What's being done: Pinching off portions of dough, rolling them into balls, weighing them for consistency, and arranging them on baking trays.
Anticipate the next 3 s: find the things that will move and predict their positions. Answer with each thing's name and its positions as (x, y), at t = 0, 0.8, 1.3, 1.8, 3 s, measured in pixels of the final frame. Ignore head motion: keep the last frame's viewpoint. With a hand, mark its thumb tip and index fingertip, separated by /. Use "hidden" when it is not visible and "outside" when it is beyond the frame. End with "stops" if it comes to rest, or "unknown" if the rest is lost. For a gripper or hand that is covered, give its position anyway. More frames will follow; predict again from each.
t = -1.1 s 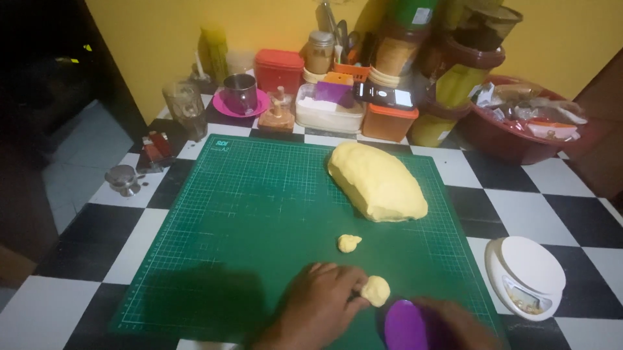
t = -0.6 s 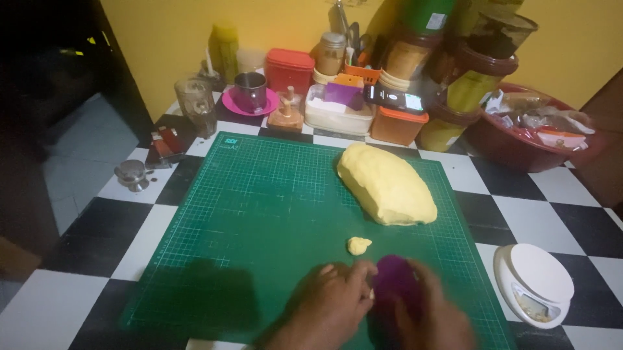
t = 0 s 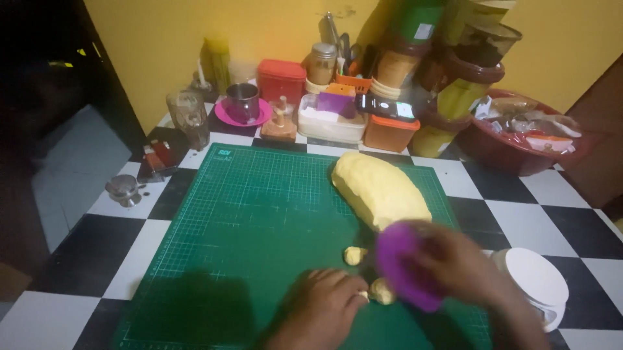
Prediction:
purple plastic dough scraper: (407, 265) (447, 277) stops
round yellow dough ball: (383, 291) (361, 302) (389, 308) (420, 314) (551, 260)
small yellow dough piece: (354, 256) (364, 253) (356, 261) (351, 262) (337, 260)
left hand: (364, 300)/(367, 289) (366, 244)/(367, 250) (366, 253)/(363, 256) (362, 267)/(359, 268) (342, 266)/(349, 245)
right hand: (416, 255)/(405, 226) (370, 306)/(363, 285) (336, 327)/(337, 314) (427, 316)/(418, 290) outside

